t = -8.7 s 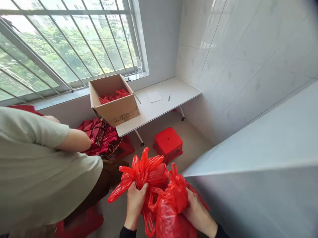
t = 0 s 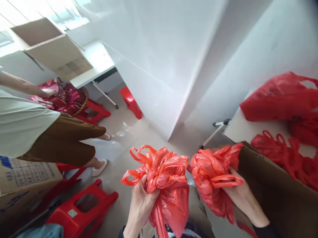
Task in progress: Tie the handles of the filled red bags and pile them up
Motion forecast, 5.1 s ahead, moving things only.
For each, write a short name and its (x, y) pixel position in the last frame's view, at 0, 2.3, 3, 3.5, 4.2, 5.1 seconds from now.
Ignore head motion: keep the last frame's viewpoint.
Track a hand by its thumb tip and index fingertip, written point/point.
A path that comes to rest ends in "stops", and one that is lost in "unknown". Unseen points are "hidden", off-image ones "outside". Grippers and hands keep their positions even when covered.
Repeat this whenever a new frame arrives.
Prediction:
bunch of filled red plastic bags: (164, 184) (86, 25) (100, 31) (98, 31) hidden hidden
bunch of filled red plastic bags: (215, 177) (106, 17) (109, 22) (101, 23) hidden hidden
left hand: (157, 188)/(158, 184) (86, 23)/(87, 26) (99, 30)/(99, 31) (97, 35)/(97, 35) (100, 59)/(97, 57) unknown
right hand: (207, 176)/(208, 168) (110, 19)/(113, 19) (112, 26)/(115, 18) (110, 47)/(109, 45) (118, 54)/(118, 53) (106, 43)/(107, 42)

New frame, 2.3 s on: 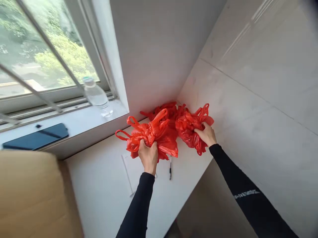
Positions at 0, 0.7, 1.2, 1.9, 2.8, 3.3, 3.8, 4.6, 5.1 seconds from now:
bunch of filled red plastic bags: (152, 138) (158, 123) (161, 138) hidden hidden hidden hidden hidden hidden
bunch of filled red plastic bags: (193, 128) (177, 113) (179, 134) hidden hidden hidden hidden hidden hidden
black pen: (170, 169) (170, 169) (170, 169) (179, 165) (180, 171) stops
filled red plastic bag: hidden hidden hidden hidden hidden (156, 134) (150, 167) (153, 234) (146, 231)
left hand: (154, 140)/(152, 143) (160, 125)/(156, 123) (158, 146)/(158, 143) (150, 204)/(145, 196) unknown
right hand: (195, 128)/(198, 127) (178, 114)/(186, 106) (175, 165)/(174, 160) (179, 170)/(178, 165) (169, 159)/(170, 153) (155, 128)/(157, 127) (162, 161)/(161, 157) (162, 215)/(158, 213) (163, 209)/(162, 205)

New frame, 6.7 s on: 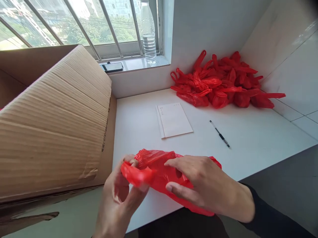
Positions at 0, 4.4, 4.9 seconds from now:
right hand: (172, 183)/(168, 172) (209, 163)/(194, 117) (183, 138)/(178, 143)

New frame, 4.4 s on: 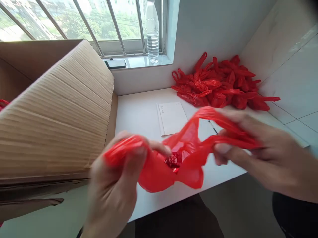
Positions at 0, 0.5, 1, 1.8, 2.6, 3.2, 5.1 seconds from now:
filled red plastic bag: (174, 159) (171, 162) (168, 165) (158, 165) (166, 171) (166, 164) hidden
left hand: (151, 143)/(159, 160) (153, 136)/(156, 150) (182, 152)/(182, 164) (147, 138)/(158, 138) (155, 150)/(163, 146) (147, 155)/(155, 138) unknown
right hand: (208, 152)/(196, 111) (184, 130)/(180, 136) (165, 158)/(155, 125) (174, 166)/(184, 170) (161, 151)/(155, 156) (178, 128)/(176, 135) unknown

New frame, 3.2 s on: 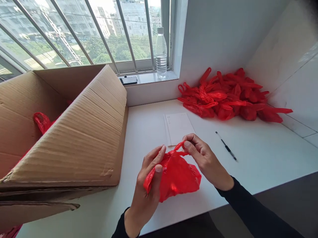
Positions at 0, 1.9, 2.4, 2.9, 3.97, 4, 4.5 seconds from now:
filled red plastic bag: hidden hidden (192, 102) (182, 120) (175, 165) (176, 164) (171, 171)

